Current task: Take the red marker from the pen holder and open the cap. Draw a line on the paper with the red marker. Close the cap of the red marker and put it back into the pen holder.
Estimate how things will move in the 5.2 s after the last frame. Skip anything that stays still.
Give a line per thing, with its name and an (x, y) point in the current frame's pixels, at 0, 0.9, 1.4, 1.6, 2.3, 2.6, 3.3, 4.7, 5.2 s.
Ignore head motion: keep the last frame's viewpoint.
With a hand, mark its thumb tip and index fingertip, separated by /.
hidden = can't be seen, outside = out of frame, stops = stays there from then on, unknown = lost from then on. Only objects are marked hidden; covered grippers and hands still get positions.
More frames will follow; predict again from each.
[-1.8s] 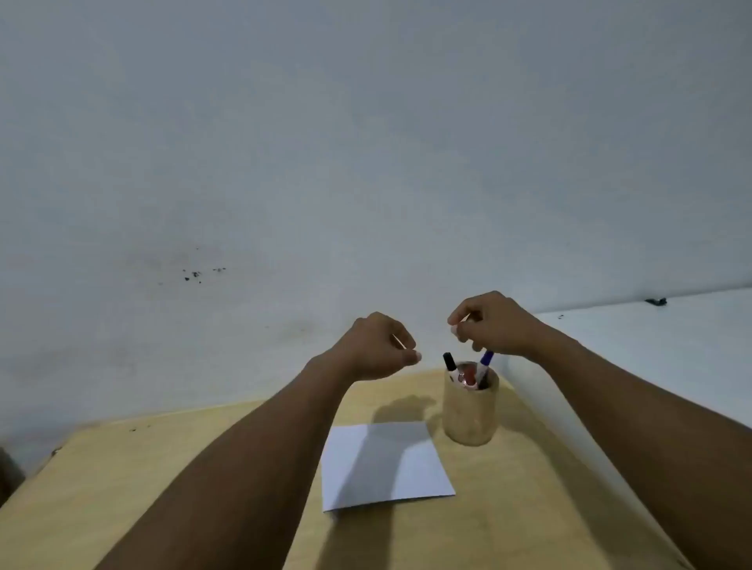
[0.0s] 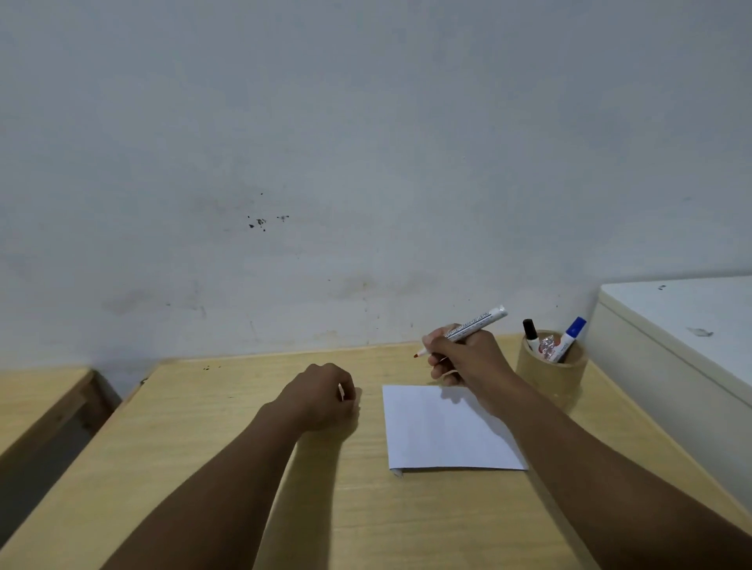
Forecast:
red marker: (462, 330) (430, 358) (421, 367) (420, 368) (473, 325) (478, 331) (474, 325) (529, 264) (576, 338)
red marker cap: hidden (342, 384) (342, 384) (342, 384) hidden hidden (420, 321) (520, 231) (588, 315)
left hand: (350, 404)/(351, 405) (402, 446)/(386, 420) (402, 449)/(385, 422) (400, 449)/(386, 423) (360, 372)/(351, 363) (356, 373)/(356, 368) (420, 319)/(417, 320) (513, 245)/(505, 246) (540, 334)/(538, 326)
right hand: (426, 342)/(427, 345) (397, 371)/(397, 376) (391, 388)/(396, 389) (390, 386)/(395, 386) (435, 333)/(435, 329) (450, 334)/(441, 343) (446, 313)/(443, 321) (529, 279)/(537, 280) (570, 352)/(588, 360)

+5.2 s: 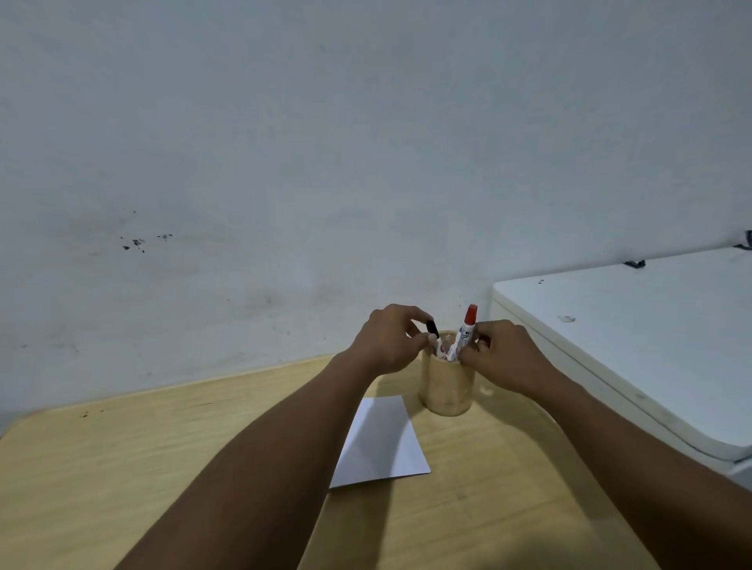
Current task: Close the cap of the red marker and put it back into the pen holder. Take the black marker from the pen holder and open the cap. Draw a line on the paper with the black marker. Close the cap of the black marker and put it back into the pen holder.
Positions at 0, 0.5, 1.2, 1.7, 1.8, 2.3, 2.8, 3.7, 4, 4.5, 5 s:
red marker: (464, 336) (458, 343) (449, 353) stops
black marker: (435, 341) (370, 268) (332, 310) (356, 361) (352, 362) (342, 372) (334, 385) (375, 331) (388, 317) (404, 316) (400, 293)
red marker cap: (471, 314) (462, 328) (450, 347) stops
black marker cap: (431, 328) (355, 253) (238, 352) (253, 430) (254, 430) (256, 432) (258, 433) (260, 419) (309, 327) (354, 315) (359, 282)
left hand: (434, 336)/(433, 328) (354, 245)/(352, 254) (232, 340)/(227, 376) (253, 435)/(239, 438) (260, 436)/(243, 429) (297, 456)/(295, 415) (297, 459)/(292, 413) (260, 410)/(262, 416) (306, 317)/(310, 324) (354, 303)/(355, 315) (358, 263)/(358, 281)
right hand: (461, 349)/(474, 355) (379, 265)/(375, 312) (313, 299)/(299, 311) (323, 375)/(323, 377) (321, 375)/(320, 378) (314, 386)/(311, 390) (308, 406)/(310, 405) (341, 334)/(344, 338) (363, 318)/(356, 322) (378, 308)/(372, 315) (440, 273)/(444, 294)

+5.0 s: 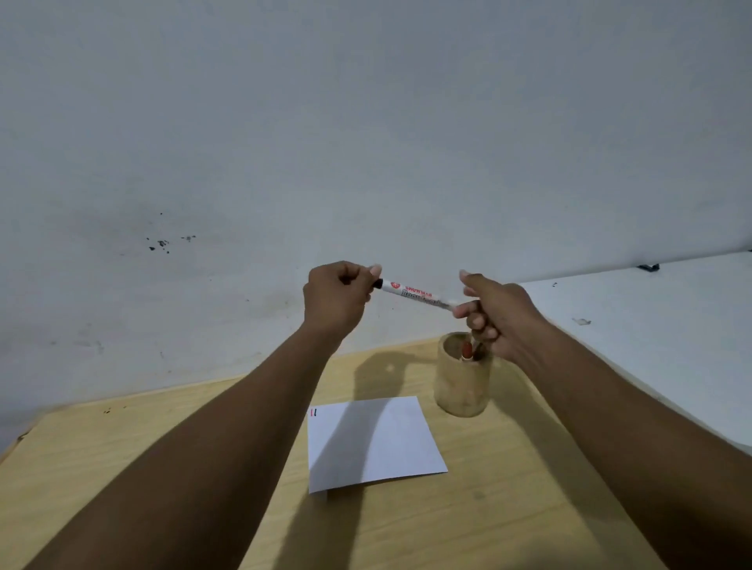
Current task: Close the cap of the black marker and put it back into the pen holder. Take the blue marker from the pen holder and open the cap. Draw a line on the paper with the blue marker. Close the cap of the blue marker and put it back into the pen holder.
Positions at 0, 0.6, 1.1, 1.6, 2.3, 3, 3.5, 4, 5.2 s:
black marker: (417, 294) (449, 345) (455, 349) stops
blue marker: (476, 343) (476, 343) (481, 335) (383, 276) (372, 327) (358, 378) (352, 383) (393, 341) (431, 279)
black marker cap: (377, 283) (421, 316) (455, 343) stops
blue marker cap: (483, 327) (483, 327) (429, 297) (364, 260) (272, 421) (278, 424) (281, 426) hidden (394, 278)
left hand: (376, 264)/(376, 282) (478, 316)/(462, 317) (495, 305)/(485, 308) (358, 245)/(356, 247) (267, 412)/(268, 421) (319, 447)/(315, 412) (319, 449)/(312, 410) (275, 413)/(280, 416) (393, 269)/(394, 282)
right hand: (457, 275)/(460, 296) (503, 307)/(500, 317) (523, 305)/(517, 311) (397, 258)/(363, 288) (345, 335)/(344, 338) (331, 391)/(332, 396) (325, 402)/(330, 405) (361, 346)/(357, 350) (456, 265)/(458, 281)

